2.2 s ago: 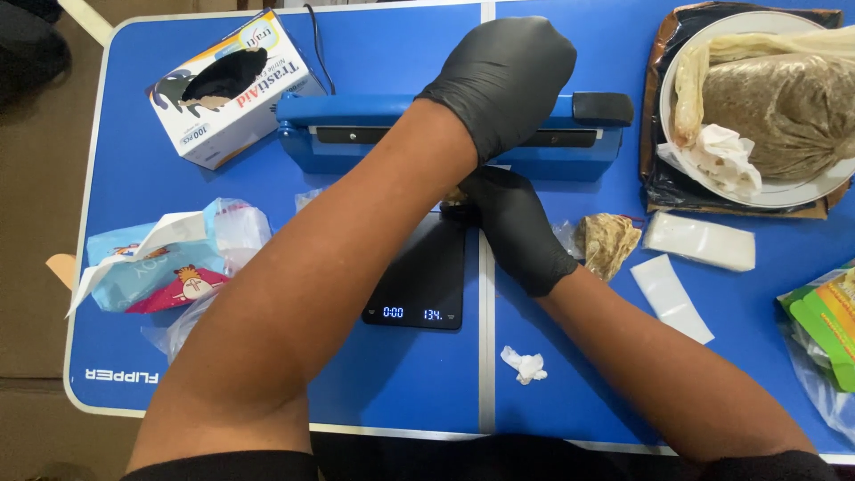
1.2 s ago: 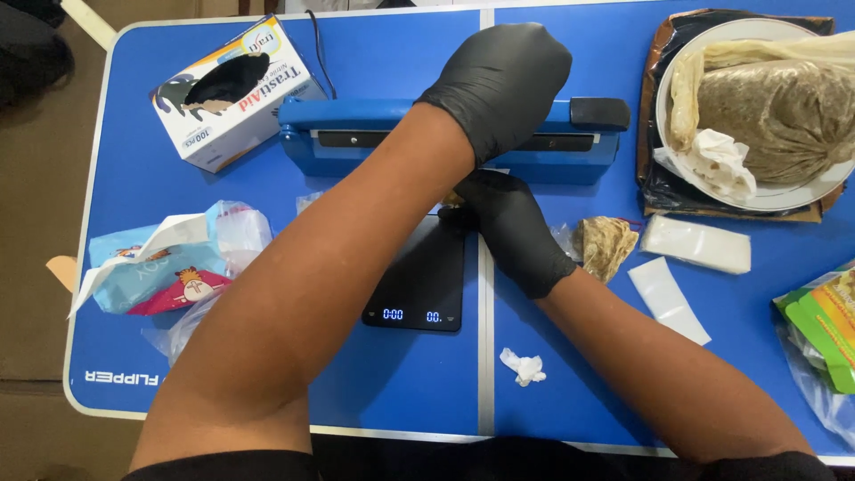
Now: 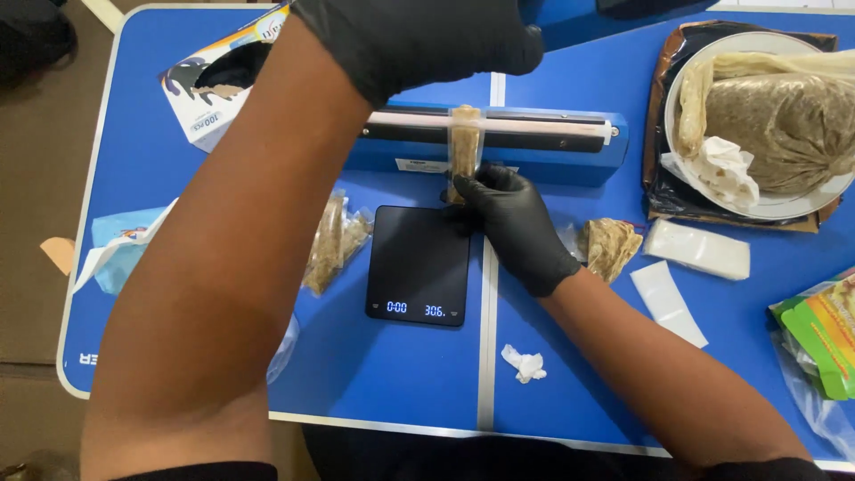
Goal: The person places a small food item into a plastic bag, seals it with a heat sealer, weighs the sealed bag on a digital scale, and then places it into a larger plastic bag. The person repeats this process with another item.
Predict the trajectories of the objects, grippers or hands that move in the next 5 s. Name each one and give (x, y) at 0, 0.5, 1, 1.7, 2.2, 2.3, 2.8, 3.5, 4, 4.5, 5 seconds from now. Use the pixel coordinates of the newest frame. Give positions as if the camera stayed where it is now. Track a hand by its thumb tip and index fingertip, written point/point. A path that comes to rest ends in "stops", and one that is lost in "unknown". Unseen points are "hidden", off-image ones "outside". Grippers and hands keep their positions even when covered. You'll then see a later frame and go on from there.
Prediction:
small clear sachet of brown paste: (464, 156) (496, 218) (518, 251) (527, 267) (500, 303) (497, 309) (501, 322) (494, 327) (494, 327) (507, 329) (508, 334)
left hand: (497, 74)/(503, 80) (489, 66)/(488, 57) (496, 60)/(486, 35) (501, 291)/(499, 250) (499, 304)/(496, 285) (501, 312)/(497, 295) (497, 329)/(494, 311) (486, 329)/(483, 313) (492, 331)/(487, 313) (511, 345)/(509, 326) (518, 342)/(518, 329)
right hand: (455, 173)/(460, 168) (481, 243)/(479, 228) (509, 285)/(494, 266) (505, 288)/(503, 282) (471, 325)/(476, 318) (471, 332)/(472, 328) (477, 341)/(476, 323) (470, 354)/(467, 331) (480, 348)/(477, 325) (524, 323)/(526, 316) (517, 325)/(518, 319)

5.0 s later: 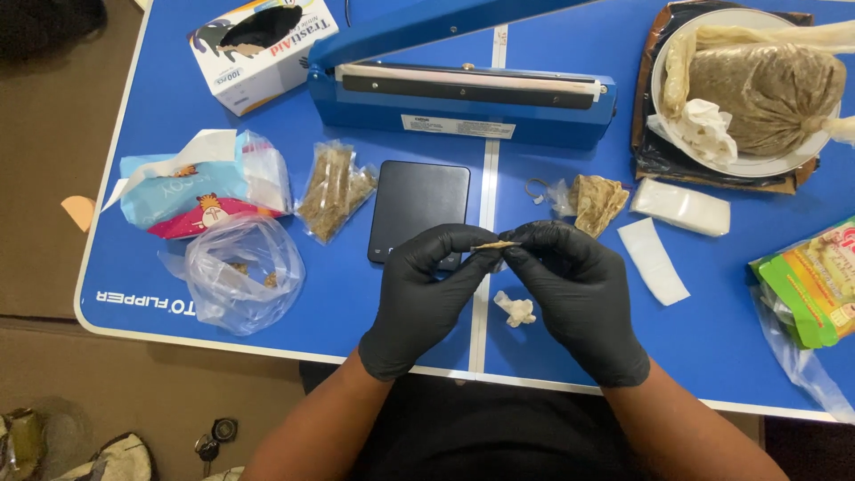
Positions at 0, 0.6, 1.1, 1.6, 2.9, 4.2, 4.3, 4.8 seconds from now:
small clear sachet of brown paste: (496, 247) (505, 253) (465, 235) (449, 213) (446, 214) (467, 246) (483, 264) (514, 273)
left hand: (504, 250)/(503, 237) (490, 238)/(494, 229) (407, 203)/(410, 192) (375, 208)/(378, 204) (371, 209)/(377, 204) (469, 252)/(467, 237) (479, 264)/(482, 260) (514, 272)/(517, 268)
right hand: (504, 242)/(506, 238) (531, 230)/(522, 232) (481, 215)/(482, 217) (465, 190)/(470, 191) (459, 191)/(467, 193) (477, 250)/(480, 241) (498, 265)/(499, 258) (512, 274)/(517, 267)

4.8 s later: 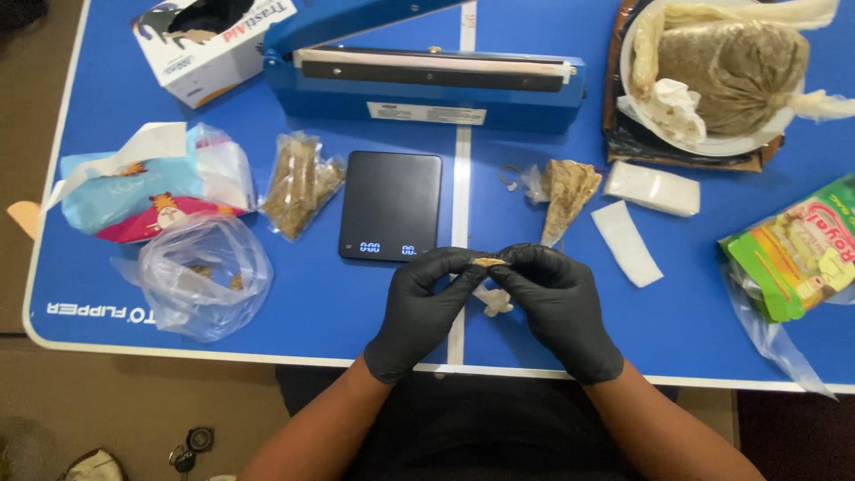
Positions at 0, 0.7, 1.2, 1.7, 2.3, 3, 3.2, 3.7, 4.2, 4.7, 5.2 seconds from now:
small clear sachet of brown paste: (489, 263) (457, 260) (278, 263) (257, 267) (234, 260) (254, 254) (258, 258) (267, 267) (278, 276) (277, 261) (300, 261)
larger clear plastic bag: (203, 278) (203, 278) (203, 278) (206, 274) (227, 281) (249, 279) (254, 281) (249, 290) (247, 291) (221, 286) (218, 280)
left hand: (488, 263)/(491, 259) (441, 267)/(435, 259) (237, 274)/(232, 270) (141, 271)/(105, 265) (147, 279)/(158, 271) (185, 279)/(190, 258) (199, 277)/(203, 260) (197, 274)/(208, 282) (192, 278)/(207, 277) (170, 274)/(184, 288) (98, 278)/(93, 263)
right hand: (487, 265)/(492, 257) (458, 265)/(462, 257) (250, 243)/(257, 241) (203, 260)/(223, 258) (204, 256)/(218, 251) (227, 253)/(238, 249) (232, 256)/(247, 250) (246, 266)/(250, 254) (222, 259)/(230, 254) (218, 238)/(233, 235) (266, 252)/(275, 245)

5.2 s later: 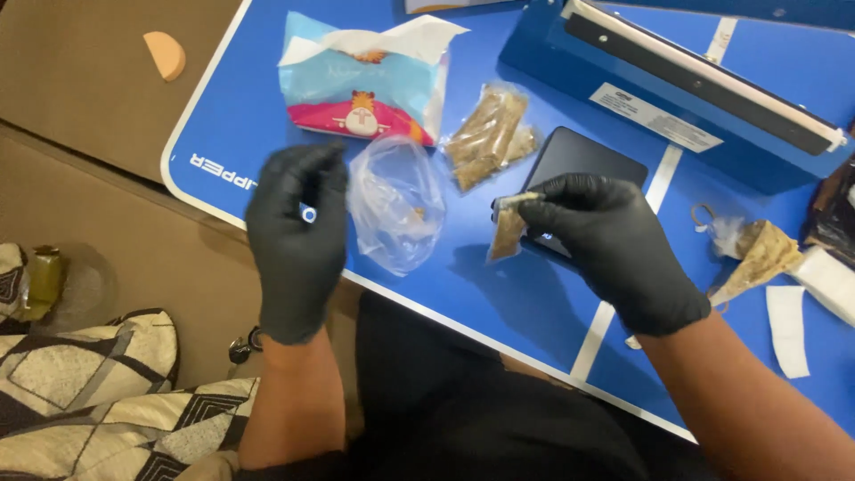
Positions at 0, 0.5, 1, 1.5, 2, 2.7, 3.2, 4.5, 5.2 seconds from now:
small clear sachet of brown paste: (509, 227) (546, 300) (526, 310) stops
white tissue sheet: (387, 39) (387, 39) (408, 16) (709, 271) outside (639, 17) hidden (704, 66) (707, 123)
left hand: (335, 166)/(339, 150) (404, 110)/(384, 75) outside (721, 313)/(768, 278) (636, 183)/(640, 141) (573, 171)/(579, 137) (579, 171)/(581, 138) (590, 173)/(592, 135) (606, 162)/(602, 135)
right hand: (505, 208)/(505, 203) (557, 274)/(541, 275) (562, 291)/(554, 265) (707, 286)/(701, 253) outside (698, 22)/(674, 19) (733, 61)/(688, 50) (771, 49)/(748, 37) (732, 86)/(709, 82)

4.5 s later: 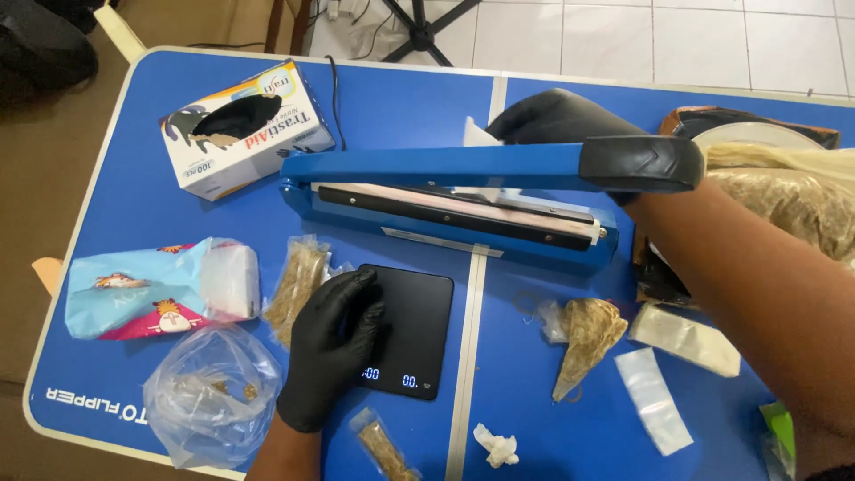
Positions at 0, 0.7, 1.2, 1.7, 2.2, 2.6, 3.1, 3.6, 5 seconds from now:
white tissue sheet: (484, 158) (517, 198) (530, 283) (431, 407) (428, 428) (428, 435) (464, 419) (475, 405) (707, 259)
left hand: (376, 309)/(369, 272) (380, 299)/(371, 274) (387, 323)/(378, 292) (448, 436)/(443, 416) (465, 440)/(462, 417) (456, 420)/(456, 406) (458, 453)/(467, 425) (475, 434)/(485, 407) (378, 413)/(387, 364)
right hand: (515, 141)/(496, 134) (508, 172)/(495, 169) (542, 279)/(531, 251) (440, 384)/(454, 378) (455, 429)/(460, 441) (446, 472)/(450, 455) (488, 414)/(486, 399) (489, 402)/(492, 378) (734, 272)/(727, 277)

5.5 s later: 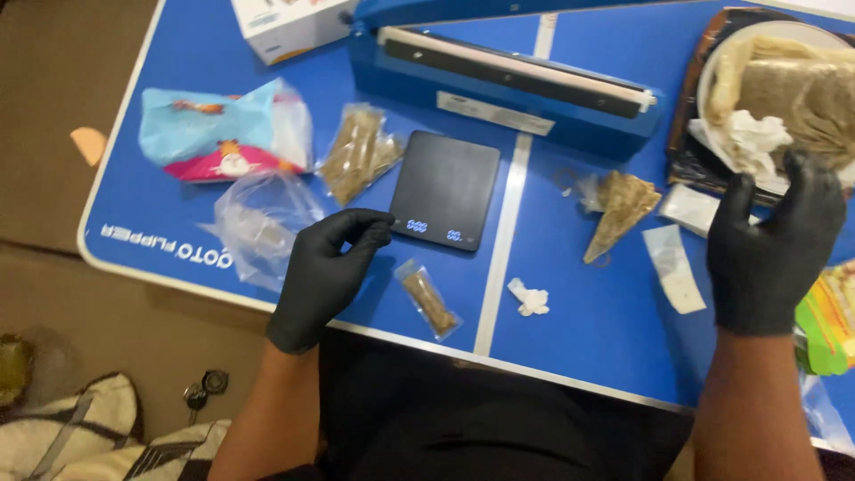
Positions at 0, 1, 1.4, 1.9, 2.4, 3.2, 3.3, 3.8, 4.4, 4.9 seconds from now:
small clear sachet of brown paste: (427, 299) (427, 289) (467, 267) (462, 269) (472, 281) (470, 280) (471, 280) (424, 252) (169, 208) (161, 181)
small crumpled tissue wad: (529, 298) (529, 298) (529, 298) (529, 298) (518, 286) (799, 163) hidden hidden hidden hidden
left hand: (383, 229)/(394, 219) (373, 239)/(382, 231) (468, 273)/(464, 253) (464, 259)/(468, 254) (474, 266)/(482, 267) (459, 274)/(468, 267) (463, 275)/(473, 268) (416, 247)/(427, 242) (138, 197)/(156, 191) (145, 163)/(167, 161)
right hand: (753, 180)/(790, 156) (434, 304)/(439, 287) (462, 277)/(468, 266) (536, 270)/(533, 262) (531, 300)/(531, 286) (802, 177)/(815, 180) (819, 177)/(817, 189) (756, 162)/(767, 164) (218, 100)/(212, 82) (241, 144)/(243, 148)

